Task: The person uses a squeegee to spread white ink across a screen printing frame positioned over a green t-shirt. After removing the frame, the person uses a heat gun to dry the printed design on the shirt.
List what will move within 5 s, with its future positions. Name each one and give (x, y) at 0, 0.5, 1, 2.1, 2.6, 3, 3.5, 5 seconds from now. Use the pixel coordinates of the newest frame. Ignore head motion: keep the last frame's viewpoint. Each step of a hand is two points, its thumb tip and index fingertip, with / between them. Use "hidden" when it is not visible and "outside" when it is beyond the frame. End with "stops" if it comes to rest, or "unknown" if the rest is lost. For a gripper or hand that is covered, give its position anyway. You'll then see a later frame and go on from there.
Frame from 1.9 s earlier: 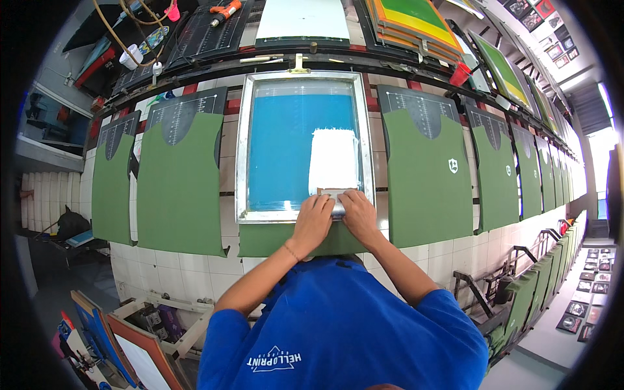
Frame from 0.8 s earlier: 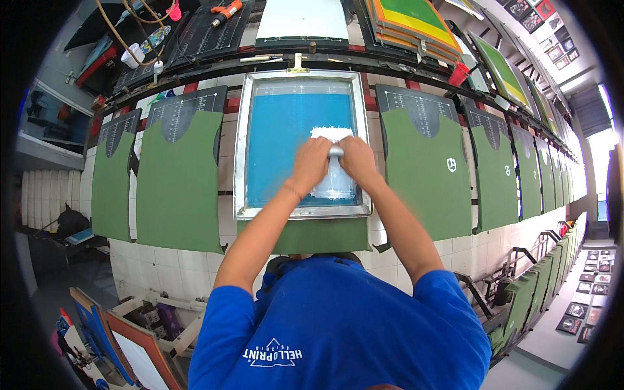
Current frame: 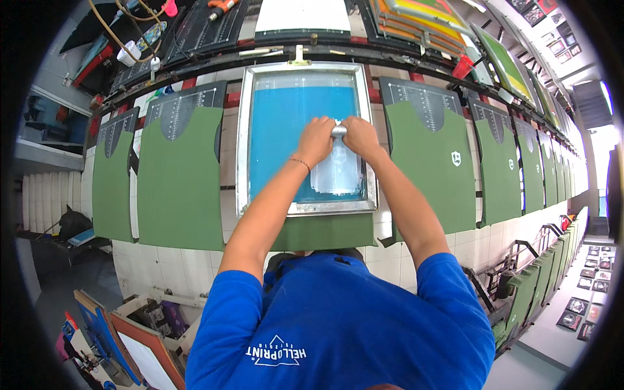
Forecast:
aluminium screen printing frame with blue mesh: (305, 138) (305, 138) (310, 135) (236, 148) (165, 155) (160, 153) (162, 150) (167, 155)
metal-handled squeegee: (338, 130) (341, 192) (337, 197) (297, 214) (213, 204) (206, 202) (204, 209) (197, 206)
left hand: (328, 136)/(335, 127) (332, 211)/(340, 198) (268, 194)/(260, 181) (187, 202)/(193, 200) (137, 197)/(145, 201) (135, 192)/(144, 197) (134, 195)/(143, 197) (173, 224)/(179, 229)
right hand: (349, 135)/(342, 130) (350, 209)/(345, 193) (380, 184)/(380, 177) (338, 196)/(335, 195) (241, 186)/(239, 189) (233, 184)/(233, 189) (248, 192)/(241, 192) (230, 189)/(232, 194)

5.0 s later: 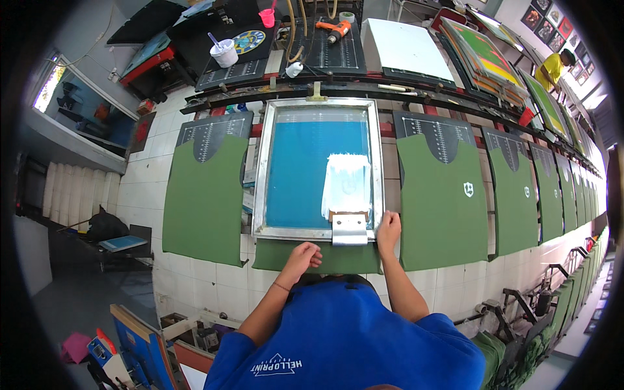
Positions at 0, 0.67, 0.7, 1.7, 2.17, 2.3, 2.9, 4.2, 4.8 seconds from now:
metal-handled squeegee: (349, 227) (352, 190) (352, 180) (349, 206) (349, 215) (346, 228) (348, 217) (348, 223) (350, 228)
left hand: (314, 246)/(319, 251) (333, 236)/(340, 245) (333, 236)/(340, 246) (340, 211)/(344, 202) (340, 220)/(345, 211) (340, 236)/(344, 225) (339, 225)/(346, 213) (326, 237)/(324, 223) (254, 211)/(256, 211)
right hand: (388, 212)/(385, 218) (360, 196)/(359, 188) (360, 189)/(359, 180) (357, 211)/(353, 204) (360, 220)/(352, 209) (358, 235)/(350, 223) (359, 225)/(352, 211) (360, 237)/(361, 221) (390, 214)/(387, 211)

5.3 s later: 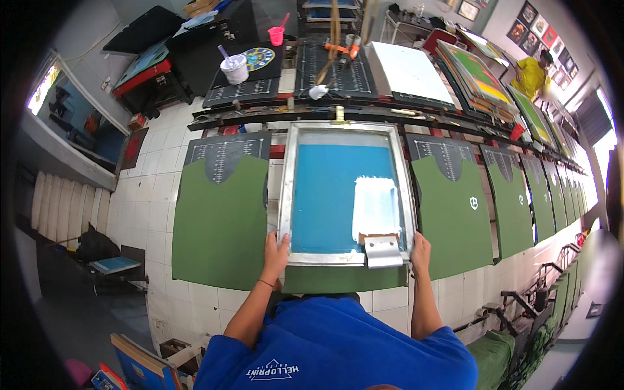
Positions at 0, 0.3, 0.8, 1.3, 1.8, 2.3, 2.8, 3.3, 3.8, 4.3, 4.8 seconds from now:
aluminium screen printing frame with blue mesh: (345, 193) (291, 200) (215, 194) (210, 191) (213, 191) (222, 193) (223, 194) (214, 195) (220, 194) (221, 193) (211, 195)
metal-handled squeegee: (382, 251) (337, 268) (256, 246) (249, 244) (249, 250) (255, 251) (250, 248) (248, 245) (254, 217) (254, 213) (248, 236)
left hand: (286, 236)/(279, 233) (236, 245)/(234, 240) (177, 231)/(180, 230) (170, 225)/(176, 226) (169, 227)/(176, 228) (177, 229)/(183, 231) (167, 235)/(168, 236) (229, 263)/(234, 267) (247, 256)/(250, 263) (245, 256)/(251, 264) (229, 242)/(231, 234)
right hand: (417, 235)/(412, 234) (379, 254)/(377, 249) (292, 232)/(291, 229) (284, 231)/(285, 228) (297, 236)/(290, 236) (299, 238)/(292, 244) (288, 236)/(285, 240) (245, 254)/(250, 241) (247, 224)/(245, 216) (247, 219)/(244, 210) (247, 242)/(242, 233)

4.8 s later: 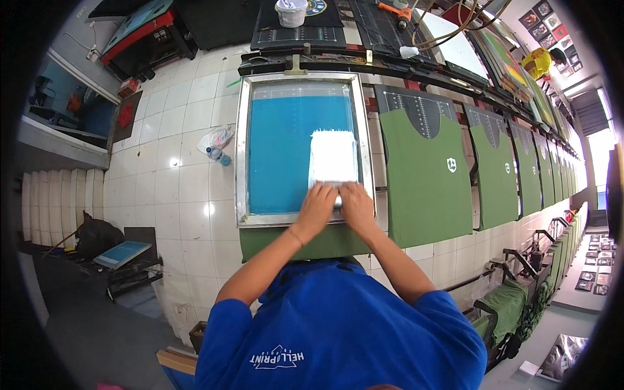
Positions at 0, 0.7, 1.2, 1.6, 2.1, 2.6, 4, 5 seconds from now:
aluminium screen printing frame with blue mesh: (302, 149) (302, 149) (302, 149) (302, 149) (302, 149) (307, 142) (465, 261) (437, 388)
metal-handled squeegee: (336, 194) (338, 191) (339, 193) (336, 158) (340, 199) (340, 202) (427, 303) (410, 376)
left hand: (330, 203)/(335, 193) (331, 198)/(338, 185) (332, 201)/(338, 190) (330, 163)/(336, 156) (335, 213)/(340, 200) (260, 190)/(249, 179) (389, 217)/(386, 218) (451, 343)/(449, 338)
right hand: (347, 201)/(341, 191) (348, 195)/(341, 184) (349, 196)/(343, 189) (347, 160)/(341, 154) (349, 208)/(343, 195) (375, 201)/(381, 193) (449, 315)/(442, 311) (364, 386)/(361, 376)

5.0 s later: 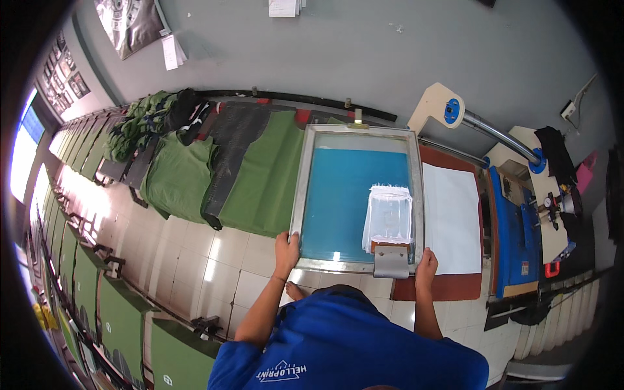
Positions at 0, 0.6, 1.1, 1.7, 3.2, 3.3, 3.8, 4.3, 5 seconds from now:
aluminium screen printing frame with blue mesh: (358, 199) (369, 200) (369, 199) (345, 226) hidden hidden hidden hidden hidden
metal-handled squeegee: (391, 259) (391, 258) (391, 255) (379, 272) hidden hidden hidden hidden hidden
left hand: (295, 234)/(290, 234) (312, 223)/(306, 222) (301, 221)/(299, 220) (294, 323)/(294, 328) outside outside outside outside outside
right hand: (427, 249)/(420, 255) (431, 255)/(425, 261) (433, 254)/(430, 254) (304, 251)/(298, 255) outside outside outside unknown

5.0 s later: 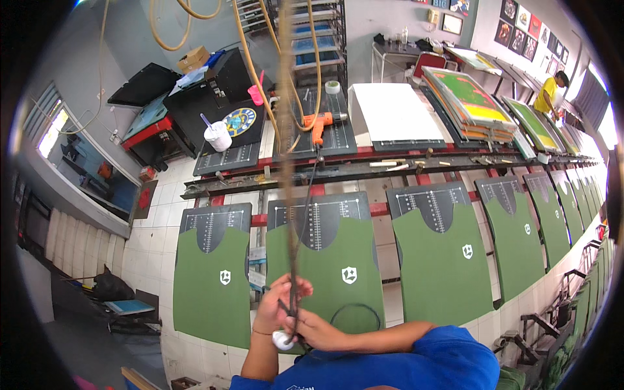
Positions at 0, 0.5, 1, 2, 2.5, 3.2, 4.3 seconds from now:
orange heat gun: (320, 123) (320, 123) (319, 133) (444, 245) (291, 295) (237, 297) (237, 289)
hanging extension cord with white socket: (284, 339) (265, 366) (245, 380) outside (190, 360) (157, 369) (216, 255)
left hand: (288, 284)/(298, 282) (246, 330)/(257, 342) (242, 334)/(253, 333) outside/(203, 381) (198, 384)/(200, 378) (161, 383)/(164, 379) (171, 316)/(172, 317)
right hand: (286, 318)/(285, 325) (307, 226)/(304, 228) (306, 149)/(320, 146) (429, 265)/(429, 248) (291, 329)/(293, 307) (240, 325)/(241, 308) (230, 316)/(238, 303)

